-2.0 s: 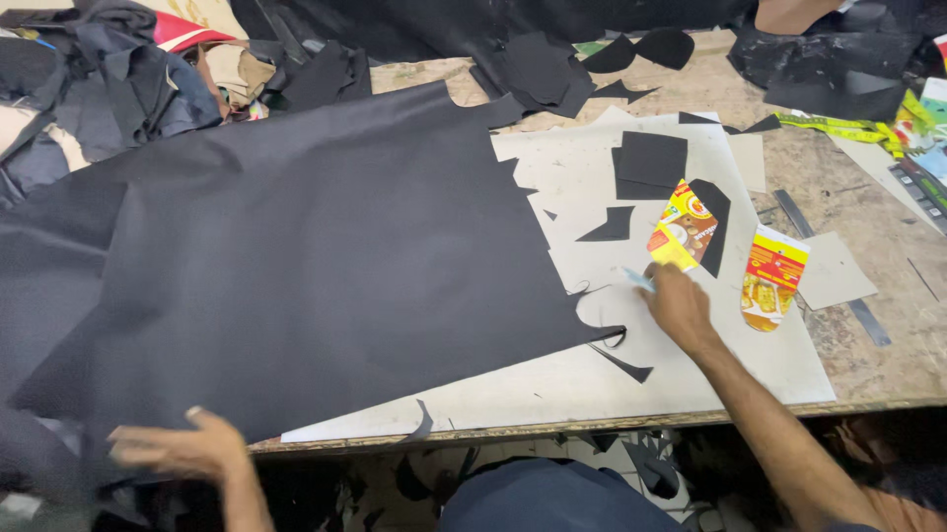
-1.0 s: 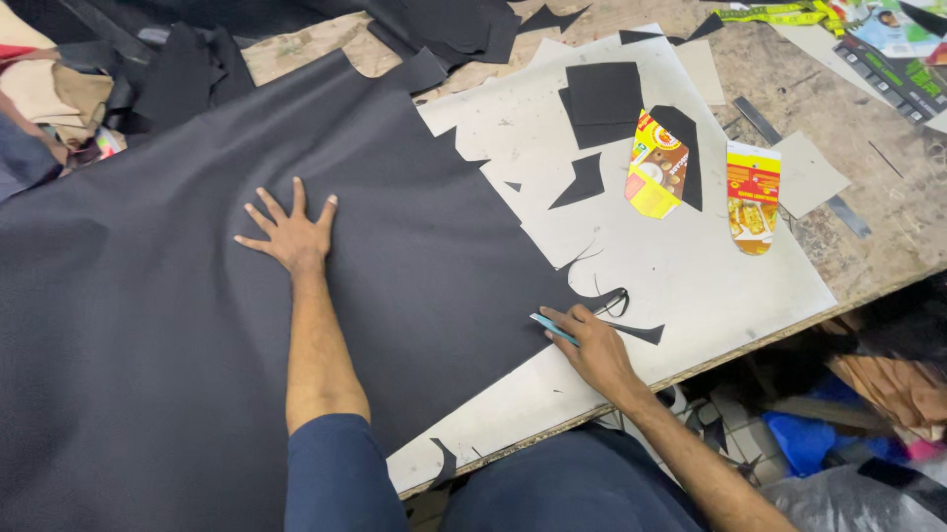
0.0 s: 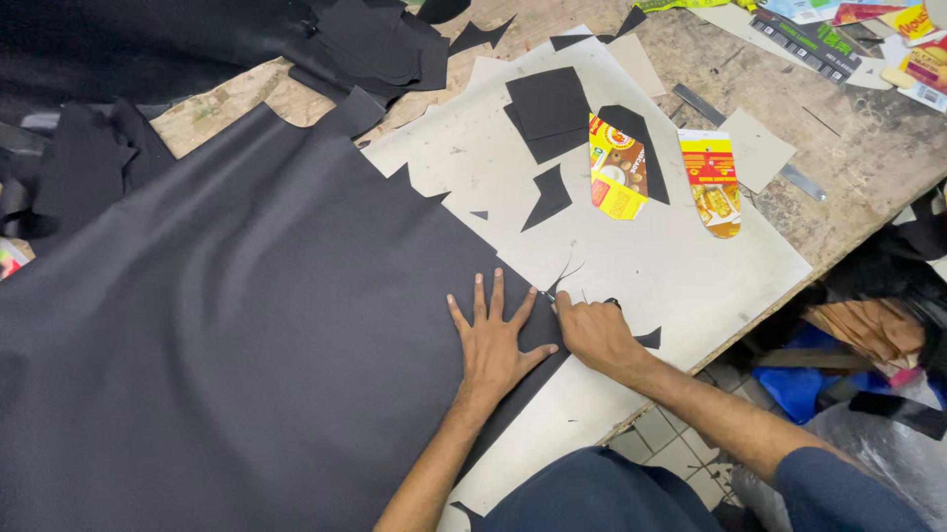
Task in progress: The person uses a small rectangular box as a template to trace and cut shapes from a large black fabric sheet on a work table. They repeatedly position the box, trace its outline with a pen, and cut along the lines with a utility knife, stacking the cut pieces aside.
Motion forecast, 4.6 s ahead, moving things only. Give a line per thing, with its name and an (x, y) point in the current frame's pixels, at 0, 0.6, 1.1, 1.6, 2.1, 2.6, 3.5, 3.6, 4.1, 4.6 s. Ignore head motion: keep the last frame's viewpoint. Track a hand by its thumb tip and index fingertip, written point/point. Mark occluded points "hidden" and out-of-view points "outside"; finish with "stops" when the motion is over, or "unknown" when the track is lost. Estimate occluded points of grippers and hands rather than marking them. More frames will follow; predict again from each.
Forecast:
light blue utility knife: hidden hidden (701, 291) (500, 350) (502, 348) (648, 242) (596, 286) (590, 290) (561, 314) (648, 239)
rectangular black fabric strip: hidden hidden hidden hidden hidden hidden hidden hidden (507, 368) (601, 291)
left hand: (558, 352)/(535, 290) (568, 358)/(539, 293) (467, 409)/(442, 365) (469, 431)/(434, 376) (470, 433)/(437, 376) (466, 432)/(436, 374) (433, 425)/(472, 380) (431, 428)/(472, 381) (430, 433)/(456, 353) (433, 438)/(437, 346)
right hand: (557, 310)/(570, 311) (652, 383)/(654, 373) (627, 321)/(613, 313) (464, 392)/(454, 395) (468, 401)/(457, 399) (599, 274)/(578, 268) (458, 420)/(451, 403) (475, 429)/(459, 407) (548, 332)/(567, 308) (626, 256)/(645, 236)

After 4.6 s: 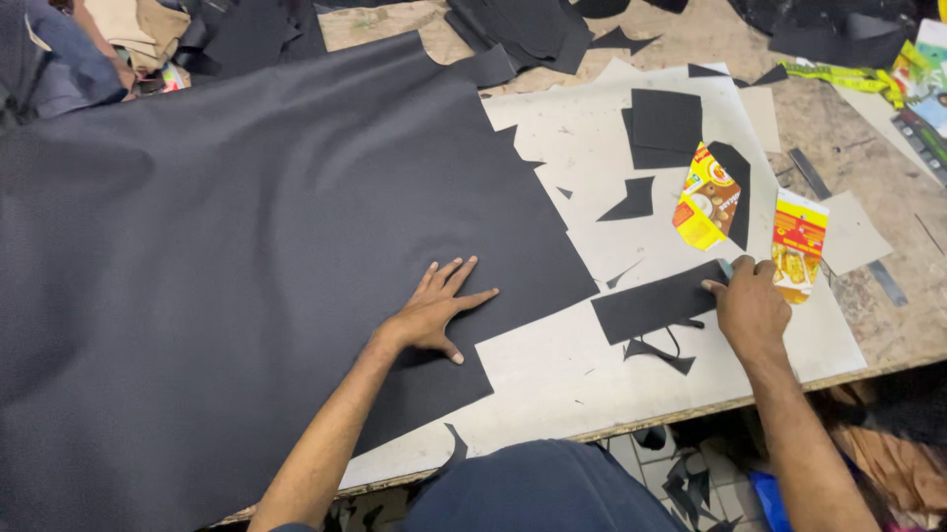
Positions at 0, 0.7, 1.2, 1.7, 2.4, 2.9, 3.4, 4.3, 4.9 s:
light blue utility knife: (727, 269) (527, 262) (601, 240) (531, 331) (564, 285) (585, 254) (721, 265) (726, 209) outside
rectangular black fabric strip: (658, 303) (664, 288) (664, 288) (664, 288) (664, 288) (664, 288) (653, 304) (676, 247) outside
rectangular black fabric strip: hidden hidden hidden hidden hidden (521, 292) (650, 295) (671, 240) outside
left hand: (460, 364)/(495, 287) (483, 325)/(473, 260) (484, 324)/(473, 261) (486, 279)/(484, 254) (491, 284)/(482, 253) (483, 260)/(481, 233) (487, 256)/(472, 220) (460, 244)/(442, 215) (460, 233)/(439, 207)
right hand: (699, 277)/(724, 266) (480, 294)/(465, 289) (563, 265)/(542, 256) (545, 330)/(540, 314) (487, 352)/(481, 331) (568, 268)/(594, 261) (694, 282)/(730, 267) (706, 227)/(711, 194) outside

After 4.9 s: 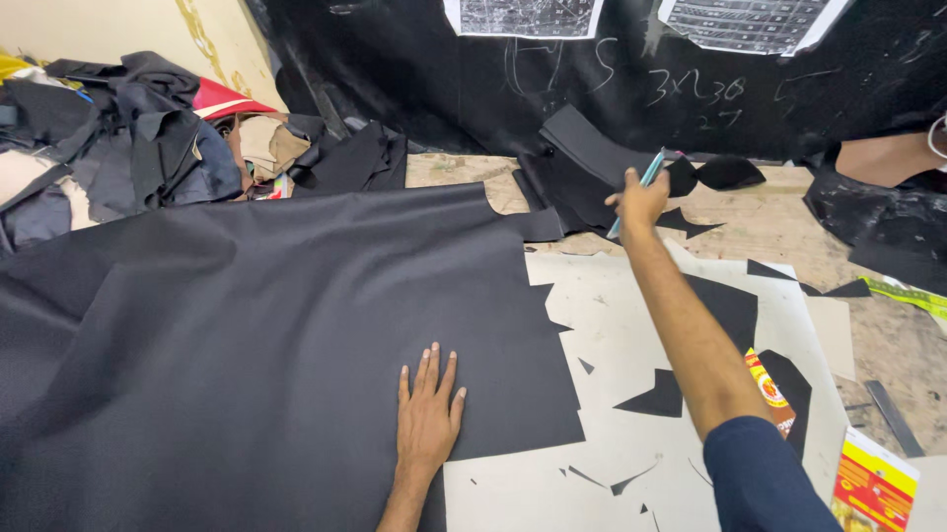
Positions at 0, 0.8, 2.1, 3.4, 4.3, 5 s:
light blue utility knife: (641, 188) (521, 391) hidden (556, 410) (502, 357) (624, 338)
rectangular black fabric strip: hidden hidden hidden (495, 421) (604, 428) (604, 428)
left hand: (462, 390)/(450, 357) (457, 448)/(456, 365) (447, 439)/(455, 365) (474, 399)/(459, 351) (445, 396)/(443, 329) (436, 401)/(442, 339)
right hand: (628, 173)/(639, 174) (481, 400)/(460, 392) (639, 397)/(617, 376) (535, 434)/(550, 419) (473, 365)/(454, 359) (582, 349)/(563, 338)

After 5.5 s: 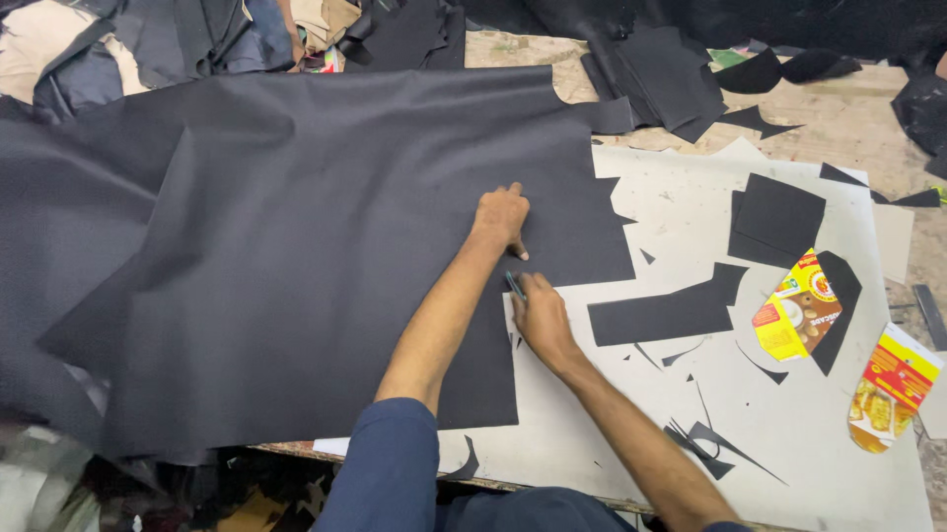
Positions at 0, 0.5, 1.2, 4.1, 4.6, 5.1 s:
large black fabric sheet: (318, 251) (318, 251) (318, 251) (368, 218) (409, 207) (364, 252)
light blue utility knife: (515, 287) (561, 276) (625, 262) (646, 244) (637, 230) (696, 220)
left hand: (519, 252)/(512, 213) (520, 256)/(512, 212) (550, 275)/(564, 244) (371, 318)/(344, 297) unknown
right hand: (521, 297)/(521, 282) (508, 321)/(507, 307) (616, 279)/(627, 260) (639, 254)/(664, 248) (629, 242)/(641, 234) (678, 221)/(674, 217)

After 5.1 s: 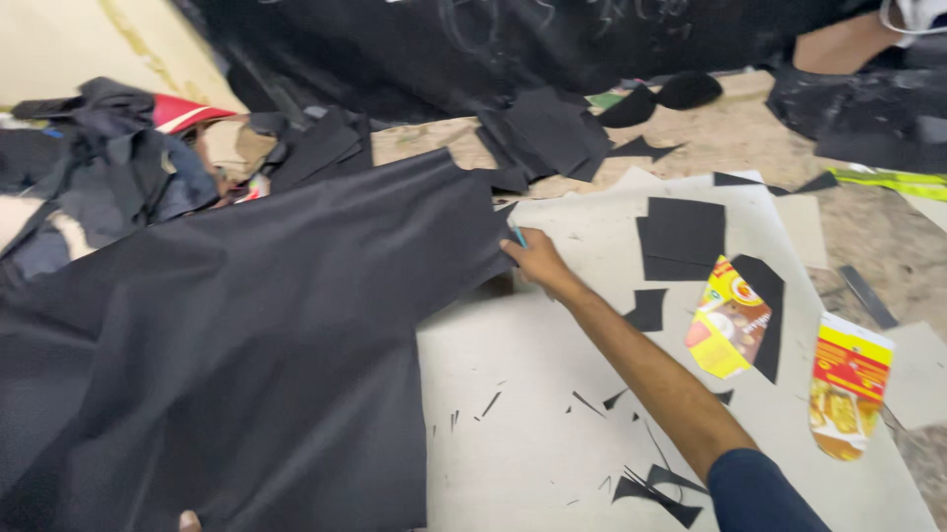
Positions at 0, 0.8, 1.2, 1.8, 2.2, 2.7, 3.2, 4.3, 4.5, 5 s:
large black fabric sheet: (252, 355) (207, 436) (158, 479) (204, 381) (214, 372) (195, 374) (153, 398) stops
light blue utility knife: (518, 236) (529, 416) (536, 449) (495, 517) (475, 494) (481, 493) (578, 427) (519, 465) (490, 499) (492, 490)
yellow and brown cardboard template: (728, 319) (728, 319) (728, 319) (728, 319) (728, 319) (728, 319) (728, 319) (492, 415) (450, 422) (470, 426)
left hand: (237, 513)/(208, 496) outside (449, 433)/(445, 386) (398, 279)/(386, 244) (373, 247)/(365, 246) (406, 298)/(392, 261) (393, 332)/(380, 293) (452, 423)/(454, 380) (434, 418)/(446, 386) (449, 426)/(455, 394)
right hand: (503, 242)/(502, 240) (511, 426)/(527, 436) (534, 458)/(539, 425) (490, 518)/(490, 473) (472, 494)/(476, 448) (472, 492)/(477, 449) (567, 423)/(577, 405) (484, 455)/(491, 440) (467, 489)/(470, 492) (488, 494)/(485, 461)

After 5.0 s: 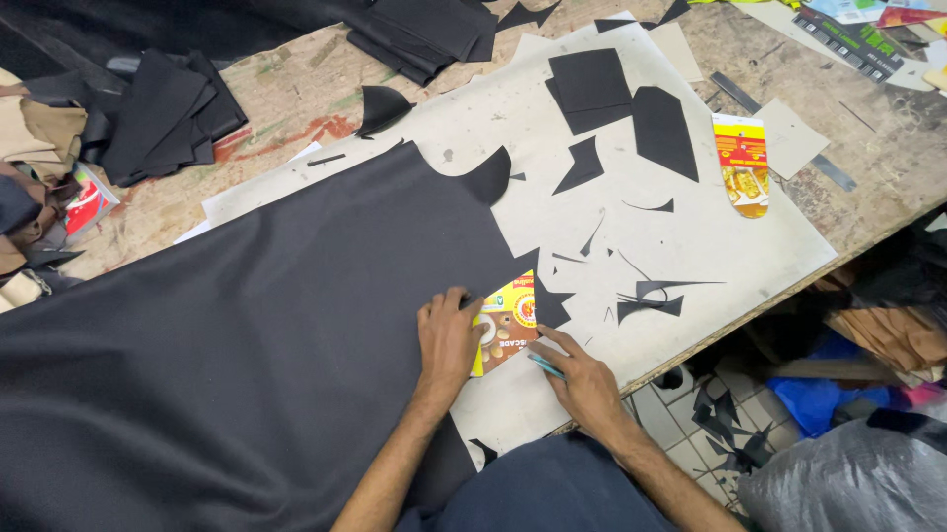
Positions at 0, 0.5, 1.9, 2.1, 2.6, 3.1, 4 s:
light blue utility knife: (546, 366) (559, 362) (544, 374) (545, 375) (544, 374) (543, 374) (576, 405)
left hand: (484, 328)/(479, 297) (485, 373)/(468, 329) (482, 370)/(471, 329) (483, 369)/(472, 323) (481, 370)/(473, 324) (480, 370)/(470, 324) (478, 364)/(473, 341)
right hand: (543, 371)/(531, 344) (563, 370)/(538, 331) (550, 381)/(535, 343) (551, 381)/(535, 342) (547, 380)/(533, 342) (546, 381)/(530, 342) (567, 394)/(561, 369)

